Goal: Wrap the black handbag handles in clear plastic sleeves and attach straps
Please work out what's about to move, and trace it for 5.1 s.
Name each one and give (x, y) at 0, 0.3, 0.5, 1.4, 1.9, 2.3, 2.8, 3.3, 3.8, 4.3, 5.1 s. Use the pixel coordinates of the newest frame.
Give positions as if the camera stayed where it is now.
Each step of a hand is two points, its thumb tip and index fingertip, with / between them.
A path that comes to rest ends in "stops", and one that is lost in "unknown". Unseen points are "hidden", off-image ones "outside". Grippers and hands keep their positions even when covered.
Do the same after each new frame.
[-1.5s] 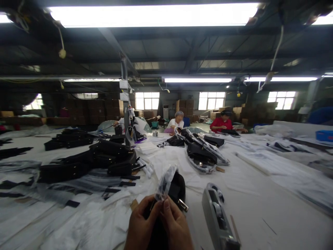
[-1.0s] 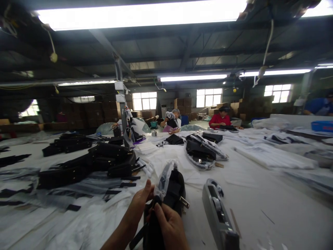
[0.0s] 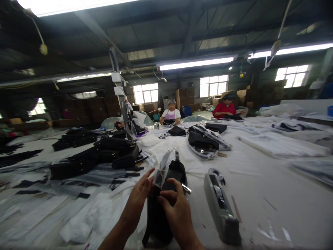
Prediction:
black handbag with plastic-wrapped handle: (164, 201) (166, 200) (167, 199) (162, 205) (164, 203) (166, 205) (167, 205) (168, 205) (167, 205) (167, 206) (164, 211)
left hand: (151, 177)/(157, 168) (162, 183)/(161, 173) (161, 192)/(162, 184) (152, 215)/(152, 209) (151, 213)/(152, 209) (155, 217)/(154, 212) (155, 214)/(156, 209) (159, 209)/(159, 205) (158, 209)/(158, 205) (158, 211)/(157, 205) (148, 209)/(147, 198)
right hand: (161, 197)/(168, 180) (163, 192)/(171, 179) (164, 192)/(169, 181) (160, 200)/(159, 194) (156, 206)/(154, 202) (158, 214)/(158, 210) (160, 209)/(161, 209) (162, 208)/(162, 208) (162, 209)/(162, 202) (162, 210)/(162, 204) (174, 198)/(170, 194)

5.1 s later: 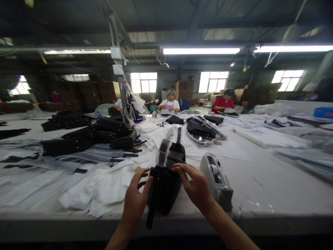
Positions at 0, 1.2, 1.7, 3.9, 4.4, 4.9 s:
black handbag with plastic-wrapped handle: (168, 179) (173, 179) (175, 177) hidden hidden hidden
clear plastic sleeve: hidden hidden hidden (140, 169) (134, 167) (136, 198)
left hand: (152, 177)/(150, 169) (154, 159)/(156, 150) (149, 171)/(149, 164) (141, 171)/(138, 168) (134, 164)/(132, 164) (137, 190)/(137, 196)
right hand: (178, 167)/(174, 164) (178, 186)/(172, 179) (154, 197)/(152, 189) unknown

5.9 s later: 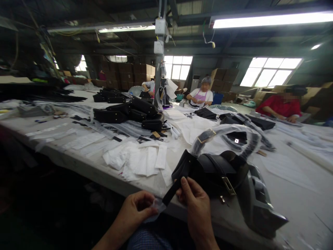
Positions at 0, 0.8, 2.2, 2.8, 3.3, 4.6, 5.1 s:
clear plastic sleeve: (155, 210) (165, 207) (176, 178) (175, 182) (178, 181) hidden hidden
piece of clear tape: hidden hidden hidden hidden hidden (280, 201) (273, 226)
left hand: (158, 210)/(154, 205) (174, 185)/(173, 185) (175, 175)/(179, 173) (173, 200)/(183, 193) (183, 183)/(180, 185) unknown
right hand: (182, 179)/(179, 180) (186, 185)/(180, 186) (183, 169)/(175, 179) (183, 170)/(183, 187) (183, 174)/(181, 190) (293, 215)/(281, 208) (280, 227)/(267, 227)

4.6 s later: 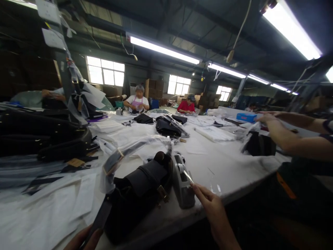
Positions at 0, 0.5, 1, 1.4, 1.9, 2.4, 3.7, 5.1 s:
black handbag with plastic-wrapped handle: hidden hidden (143, 189) (139, 188) (143, 190) (141, 192) (143, 183) (140, 177)
clear plastic sleeve: hidden hidden (97, 226) (90, 234) (96, 231) (93, 240) (108, 206) hidden
piece of clear tape: (188, 178) (191, 198) (113, 249) (98, 220) hidden hidden hidden hidden
right hand: (194, 185)/(191, 182) (193, 196)/(189, 200) (107, 240)/outside (98, 215)/(103, 237) (99, 227)/(95, 235) (89, 241)/(83, 235) (166, 158)/(157, 157) (166, 147)/(168, 154)

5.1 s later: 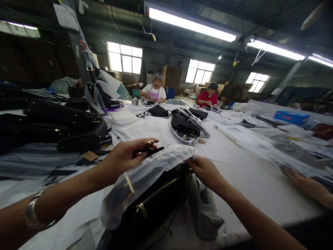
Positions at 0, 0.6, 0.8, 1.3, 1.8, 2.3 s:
black handbag with plastic-wrapped handle: (151, 205) (141, 214) (135, 236) outside (128, 197) (151, 202)
left hand: (152, 155)/(159, 143) (138, 167)/(143, 160) (132, 188)/(139, 173) (83, 170)/(98, 150) (107, 212)/(107, 184) (116, 247)/(123, 248)
right hand: (186, 160)/(188, 169) (185, 165)/(184, 155) (155, 201)/(151, 180) (140, 46)/(139, 78) (101, 71)/(135, 98) (160, 216)/(160, 222)

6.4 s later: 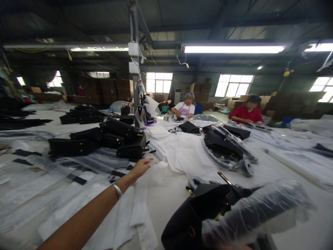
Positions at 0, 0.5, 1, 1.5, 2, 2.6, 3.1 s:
black handbag with plastic-wrapped handle: hidden hidden (208, 233) outside outside outside outside
clear plastic sleeve: (152, 165) (139, 156) (151, 231) outside outside outside outside
left hand: (155, 163)/(156, 164) (144, 150)/(144, 150) (157, 217)/(157, 228) outside outside outside outside

